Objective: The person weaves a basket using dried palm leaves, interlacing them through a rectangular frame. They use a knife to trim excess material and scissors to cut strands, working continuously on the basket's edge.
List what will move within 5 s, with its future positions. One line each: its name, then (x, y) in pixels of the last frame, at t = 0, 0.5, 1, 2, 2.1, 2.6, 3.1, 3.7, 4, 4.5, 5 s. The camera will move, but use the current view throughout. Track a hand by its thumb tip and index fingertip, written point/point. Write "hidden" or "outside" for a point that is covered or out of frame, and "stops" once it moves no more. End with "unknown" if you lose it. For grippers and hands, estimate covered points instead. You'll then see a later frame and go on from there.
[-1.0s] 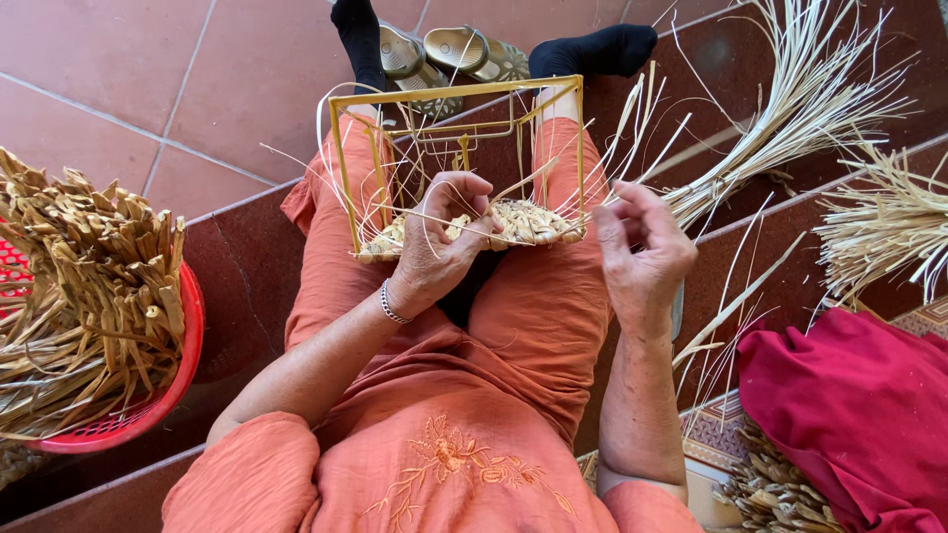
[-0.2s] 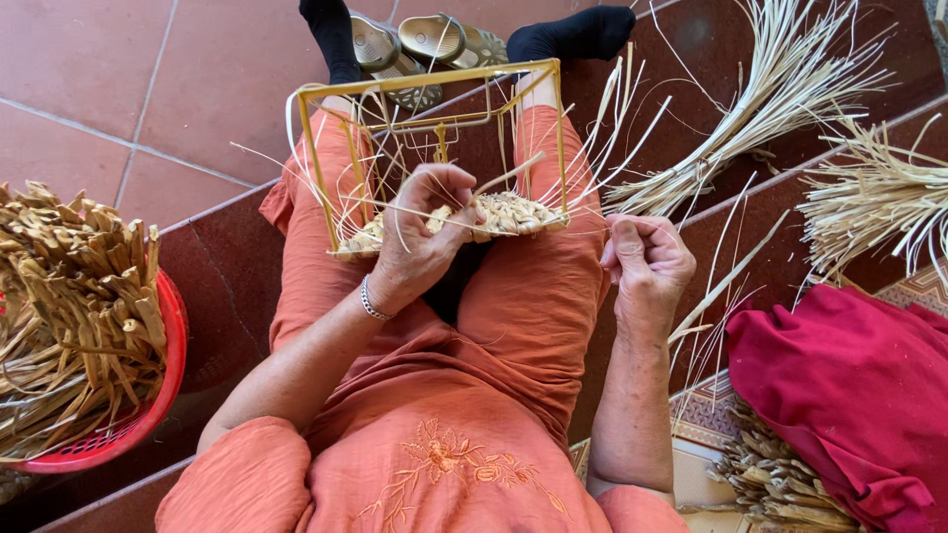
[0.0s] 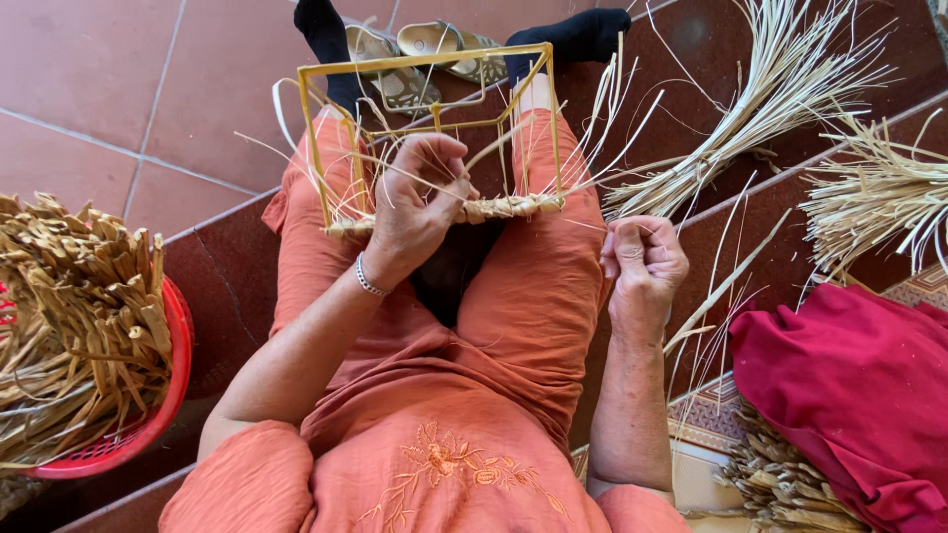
yellow rectangular basket frame with woven base: (434, 145) (429, 119) (414, 129) (421, 112) (423, 114) (439, 113) (436, 113) (441, 110) (440, 107) (442, 104) (446, 100)
dark metal scissors: hidden hidden hidden (601, 170) (607, 172) (648, 226) (587, 236) (617, 235) (605, 227) (601, 222) (589, 224)
left hand: (469, 178)/(459, 154) (445, 164)/(421, 106) (506, 213)/(510, 213) (511, 202)/(519, 198) (512, 201)/(518, 197) (524, 197)/(530, 196) (519, 197)/(523, 199) (527, 186)/(534, 185) (523, 200)/(526, 203) (521, 200)/(523, 204) (527, 208)/(531, 226)
right hand: (625, 225)/(618, 231) (529, 276)/(532, 268) (505, 309)/(510, 297) (579, 182)/(607, 172) (585, 176)/(611, 163) (696, 225)/(614, 207) (580, 238)/(562, 218) (624, 251)/(595, 218) (609, 239)/(575, 212) (606, 236)/(574, 209) (584, 233)/(560, 215)

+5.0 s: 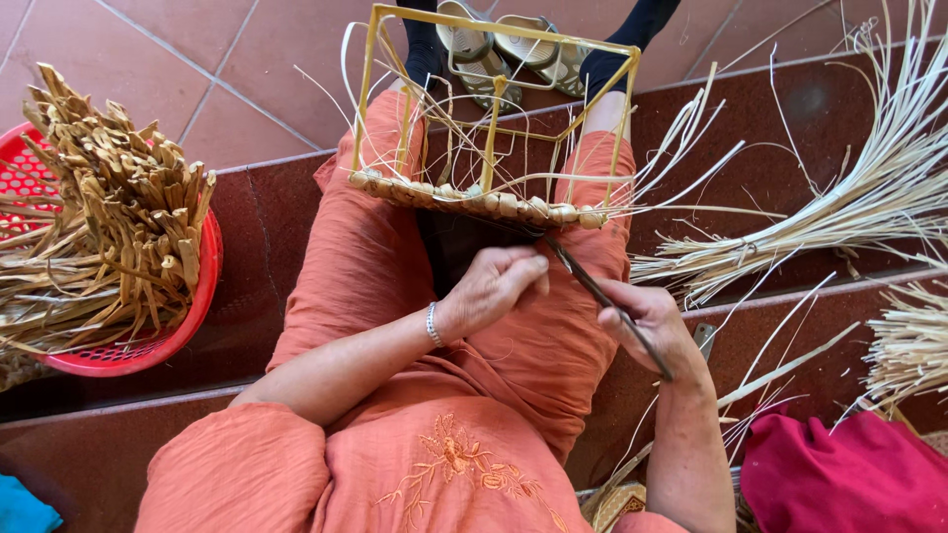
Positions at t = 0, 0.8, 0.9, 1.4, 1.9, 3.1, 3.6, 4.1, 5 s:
yellow rectangular basket frame with woven base: (492, 126) (495, 112) (496, 111) (511, 103) (496, 99) (492, 106) (492, 106) (488, 103) (506, 107)
dark metal scissors: (607, 303) (607, 325) (612, 316) (671, 214) (660, 151) (593, 341) (502, 259) (535, 267) (642, 366)
left hand: (545, 267)/(543, 287) (557, 198)/(549, 193) (558, 192)/(552, 184) (578, 181)/(567, 170) (552, 194)/(543, 184) (462, 61)/(461, 60) (351, 92)/(358, 81) (431, 182)/(413, 154) (483, 166)/(478, 152)
right hand: (598, 317)/(580, 280) (581, 347)/(604, 286) (582, 343)/(609, 279) (612, 240)/(684, 161) (609, 162)/(670, 111) (564, 360)/(580, 293) (476, 287)/(490, 209) (512, 285)/(528, 228) (618, 382)/(661, 358)

